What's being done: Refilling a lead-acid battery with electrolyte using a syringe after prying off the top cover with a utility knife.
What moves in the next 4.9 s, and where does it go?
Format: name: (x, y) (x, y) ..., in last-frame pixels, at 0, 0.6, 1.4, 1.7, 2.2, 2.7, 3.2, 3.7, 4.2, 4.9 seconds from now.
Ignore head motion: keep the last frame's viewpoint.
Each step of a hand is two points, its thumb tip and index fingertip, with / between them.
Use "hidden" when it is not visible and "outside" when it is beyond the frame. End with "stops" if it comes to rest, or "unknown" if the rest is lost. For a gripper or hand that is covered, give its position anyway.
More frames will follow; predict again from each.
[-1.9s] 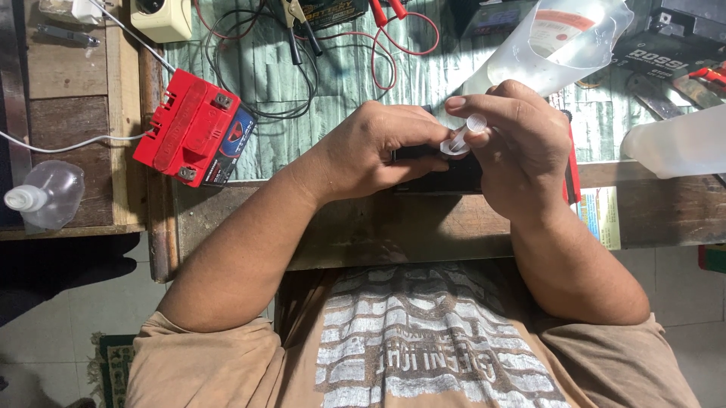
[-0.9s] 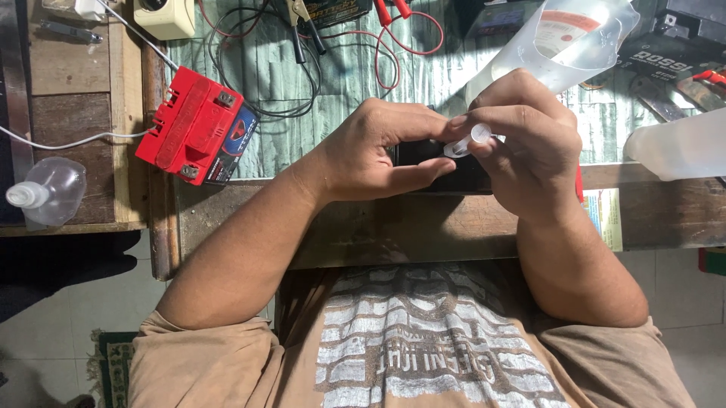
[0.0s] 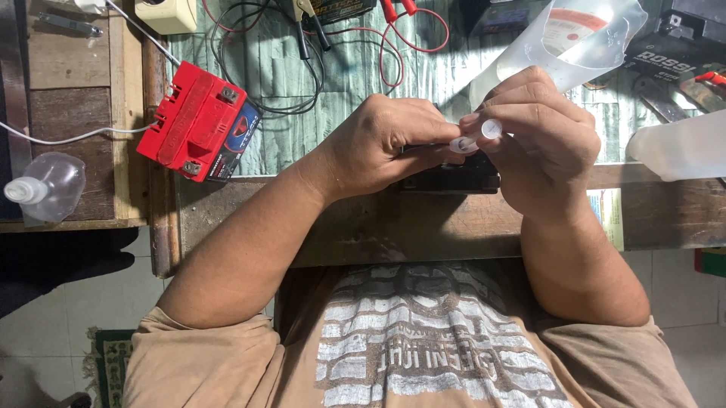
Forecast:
clear plastic syringe: (468, 142) (469, 142) (470, 142) (470, 142) (471, 143) (471, 142) (471, 142) (475, 142) (472, 142) (500, 138)
left hand: (458, 159)/(471, 143) (459, 161)/(468, 147) (460, 162)/(453, 159) (460, 162)/(449, 163) (460, 162)/(455, 161) (461, 163)/(454, 161) (459, 164)/(470, 150) (460, 163)/(473, 139) (419, 109)/(462, 131) (399, 86)/(441, 102)
right hand: (476, 132)/(478, 122) (478, 134)/(480, 123) (481, 133)/(483, 119) (483, 129)/(481, 119) (482, 130)/(483, 118) (483, 131)/(483, 120) (485, 131)/(484, 119) (497, 141)/(505, 105) (460, 164)/(515, 105) (483, 155)/(573, 90)

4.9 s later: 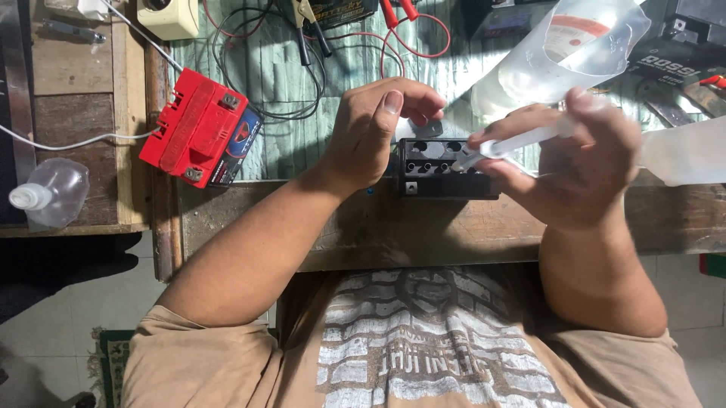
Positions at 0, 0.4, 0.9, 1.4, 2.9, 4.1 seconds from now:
clear plastic syringe: (499, 147) (685, 50) outside outside outside outside
left hand: (398, 95)/(441, 109) (402, 91)/(438, 110) (410, 87)/(436, 112) (408, 91)/(437, 120) (418, 98)/(439, 123) (418, 100)/(439, 125)
right hand: (483, 163)/(572, 102) (680, 59)/(675, 31) outside outside outside outside

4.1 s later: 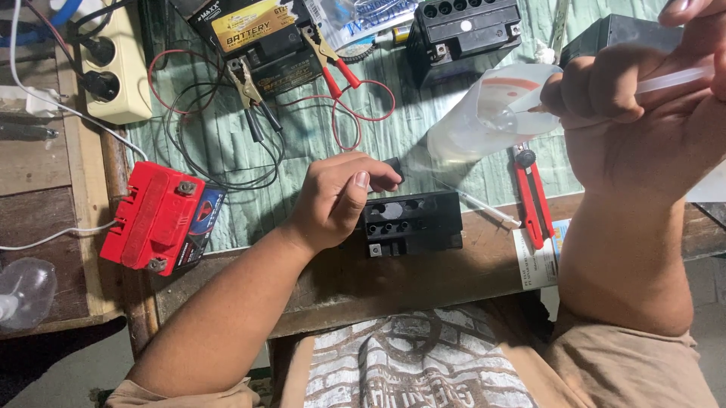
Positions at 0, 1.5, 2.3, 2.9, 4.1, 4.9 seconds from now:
clear plastic syringe: (630, 90) (621, 91) (611, 93) (604, 97) hidden (419, 221)
right hand: outside/(660, 37) (689, 58)/(660, 44) (669, 63)/(657, 42) (661, 66)/(659, 44) unknown

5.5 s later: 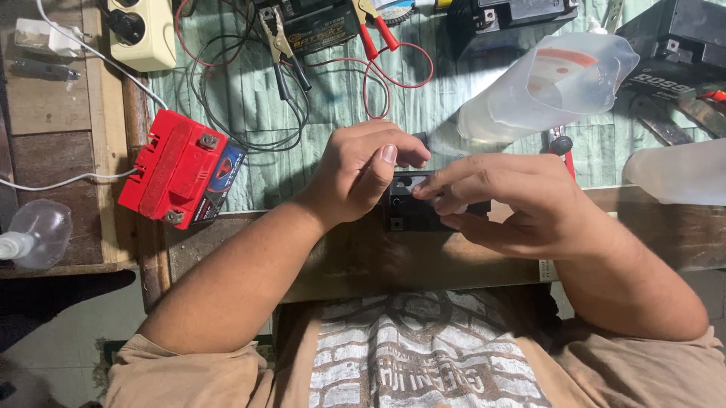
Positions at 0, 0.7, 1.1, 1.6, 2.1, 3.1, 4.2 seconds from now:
left hand: (394, 152)/(423, 161) (443, 212)/(454, 196) (445, 211)/(453, 197) (447, 212)/(454, 200) (449, 214)/(451, 199) (448, 213)/(454, 197) (447, 212)/(459, 194)
right hand: (445, 218)/(443, 210) (444, 217)/(444, 198) (447, 205)/(464, 179) (447, 214)/(477, 176) (447, 216)/(481, 178) (446, 209)/(492, 171) (448, 210)/(504, 167)

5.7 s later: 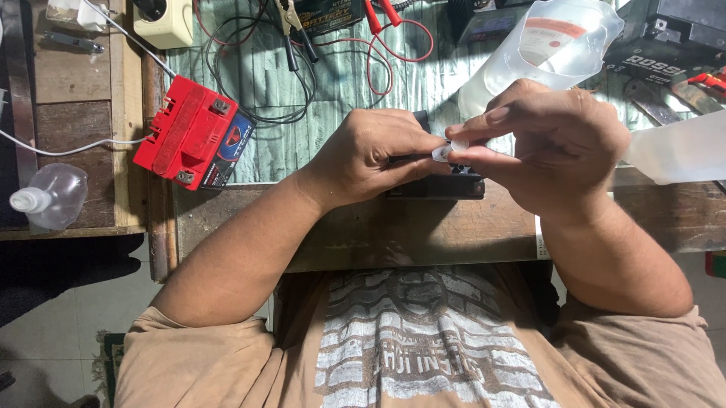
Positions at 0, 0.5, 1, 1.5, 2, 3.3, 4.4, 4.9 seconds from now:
left hand: (443, 170)/(455, 152) (443, 173)/(447, 159) (443, 173)/(449, 159) (446, 161)/(442, 169) (443, 161)/(441, 168) (448, 162)/(455, 168) stops
right hand: (448, 161)/(496, 121) (450, 171)/(458, 129) (441, 153)/(458, 133) (440, 155)/(442, 138) (443, 151)/(437, 139) (442, 142)/(432, 142) (444, 141)/(435, 138) (448, 141)/(437, 137)

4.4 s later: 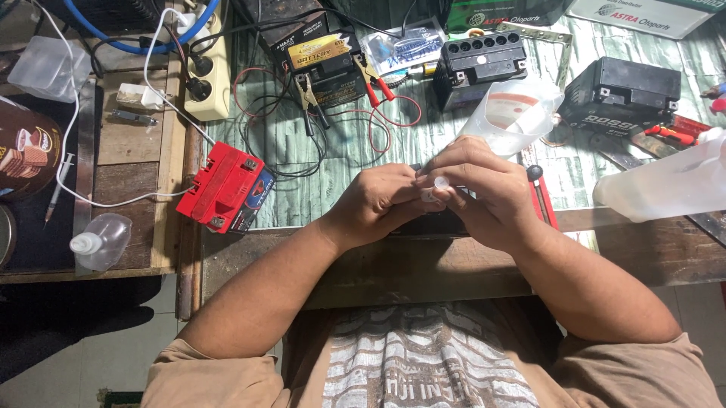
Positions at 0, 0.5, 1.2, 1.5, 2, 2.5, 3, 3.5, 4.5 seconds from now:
left hand: (433, 202)/(441, 204) (435, 201)/(441, 203) (434, 203)/(445, 199) (433, 203)/(444, 200) (435, 203)/(446, 196) (437, 202)/(445, 198) (435, 203)/(443, 201) (434, 203)/(436, 206) (384, 177)/(427, 179)
right hand: (430, 185)/(423, 183) (432, 185)/(424, 182) (432, 184)/(426, 183) (433, 183)/(427, 182) (434, 182)/(428, 180) (435, 182)/(426, 179) (435, 184)/(427, 181) (427, 210)/(413, 178) (437, 201)/(439, 159)

